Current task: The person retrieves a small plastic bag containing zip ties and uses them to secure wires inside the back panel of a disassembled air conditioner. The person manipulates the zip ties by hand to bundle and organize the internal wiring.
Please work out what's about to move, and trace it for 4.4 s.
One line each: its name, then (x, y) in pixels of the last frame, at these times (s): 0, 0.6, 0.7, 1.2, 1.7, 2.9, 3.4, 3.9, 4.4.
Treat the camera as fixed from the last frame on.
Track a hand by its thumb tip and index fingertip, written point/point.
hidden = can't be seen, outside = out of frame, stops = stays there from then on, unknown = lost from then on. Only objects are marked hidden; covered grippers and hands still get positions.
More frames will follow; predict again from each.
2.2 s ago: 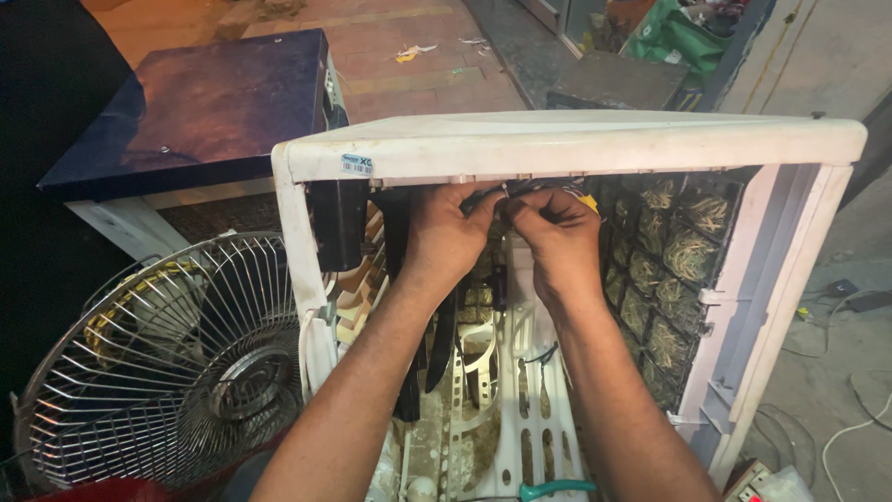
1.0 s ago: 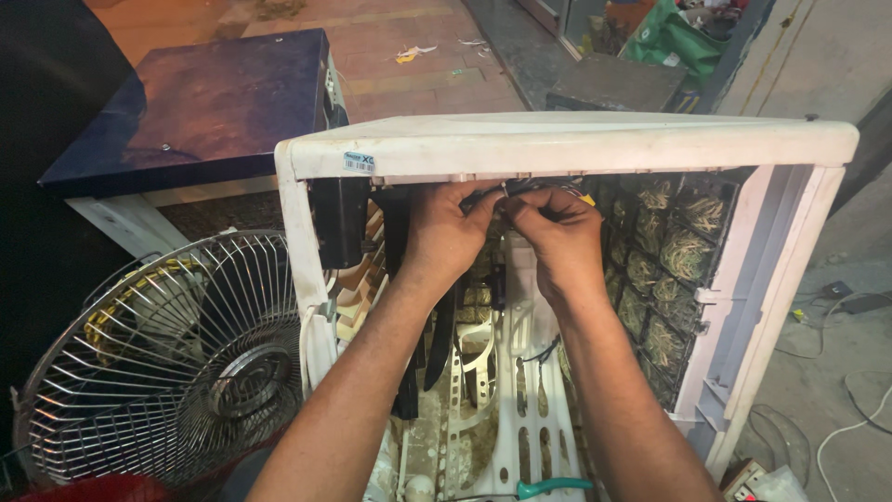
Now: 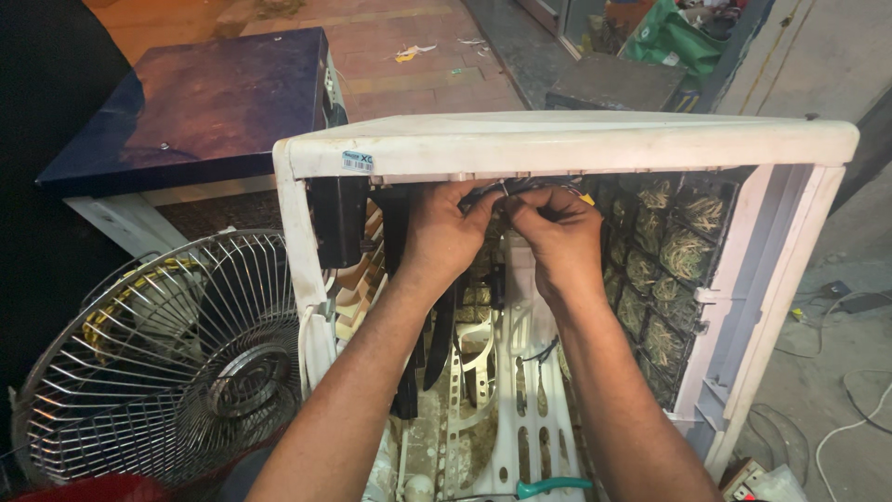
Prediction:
left hand: (498, 197)/(495, 180) (496, 197)/(496, 178) (495, 196)/(497, 178) (499, 197)/(498, 182) (499, 194)/(494, 179) (489, 180)/(487, 176) (481, 181)/(481, 180) (483, 185)/(477, 185) (485, 187)/(480, 184)

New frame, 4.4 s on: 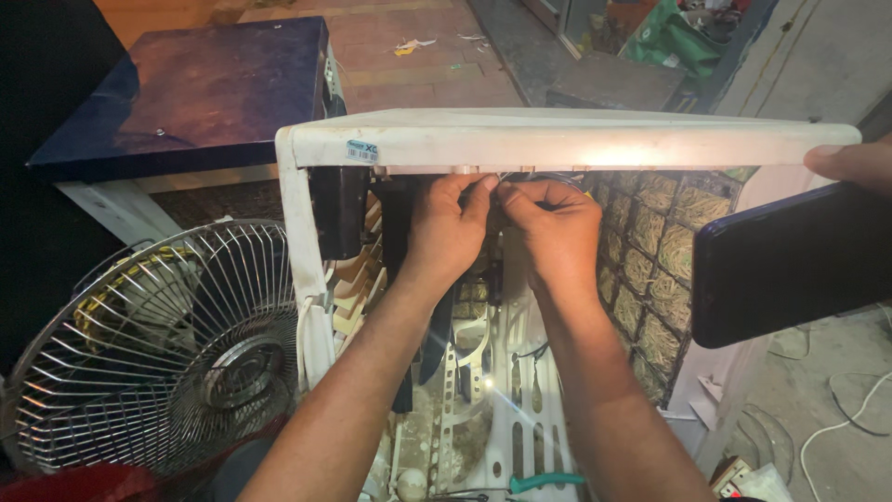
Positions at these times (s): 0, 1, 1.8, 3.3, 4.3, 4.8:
left hand: (491, 181)/(485, 178) (488, 170)/(485, 156) (489, 177)/(491, 167) (491, 181)/(492, 173) (491, 183)/(490, 167) (491, 179)/(485, 176)

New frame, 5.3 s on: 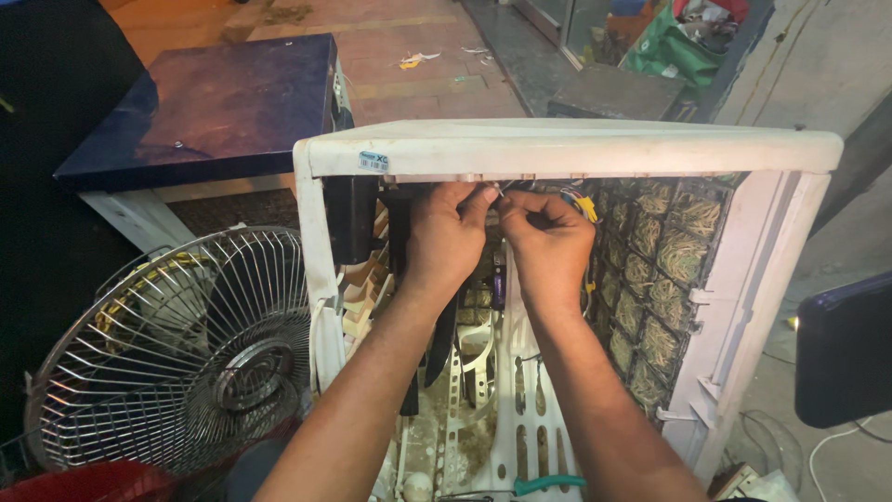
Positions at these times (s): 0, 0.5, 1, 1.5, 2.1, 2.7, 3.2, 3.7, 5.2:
left hand: (491, 190)/(480, 188) (488, 186)/(481, 180) (491, 201)/(489, 190) (494, 202)/(491, 190) (488, 202)/(485, 187) (482, 200)/(474, 176) (484, 197)/(471, 175) (483, 210)/(467, 175) (498, 191)/(502, 185)
right hand: (508, 203)/(509, 199) (507, 202)/(509, 198) (503, 208)/(511, 189) (504, 205)/(507, 188) (513, 209)/(507, 193) (505, 204)/(504, 185) (509, 213)/(510, 187) (521, 213)/(514, 181) (510, 203)/(515, 192)

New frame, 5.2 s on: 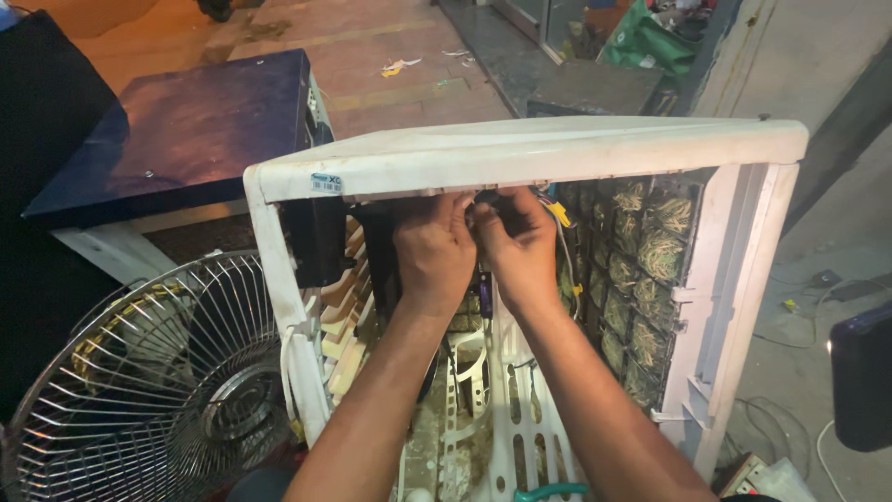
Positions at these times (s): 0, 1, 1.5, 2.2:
left hand: (465, 197)/(470, 189) (469, 202)/(467, 184) (477, 203)/(474, 189) (484, 446)/(496, 440)
right hand: (480, 206)/(484, 195) (483, 203)/(486, 174) (485, 196)/(488, 176) (569, 354)/(568, 334)

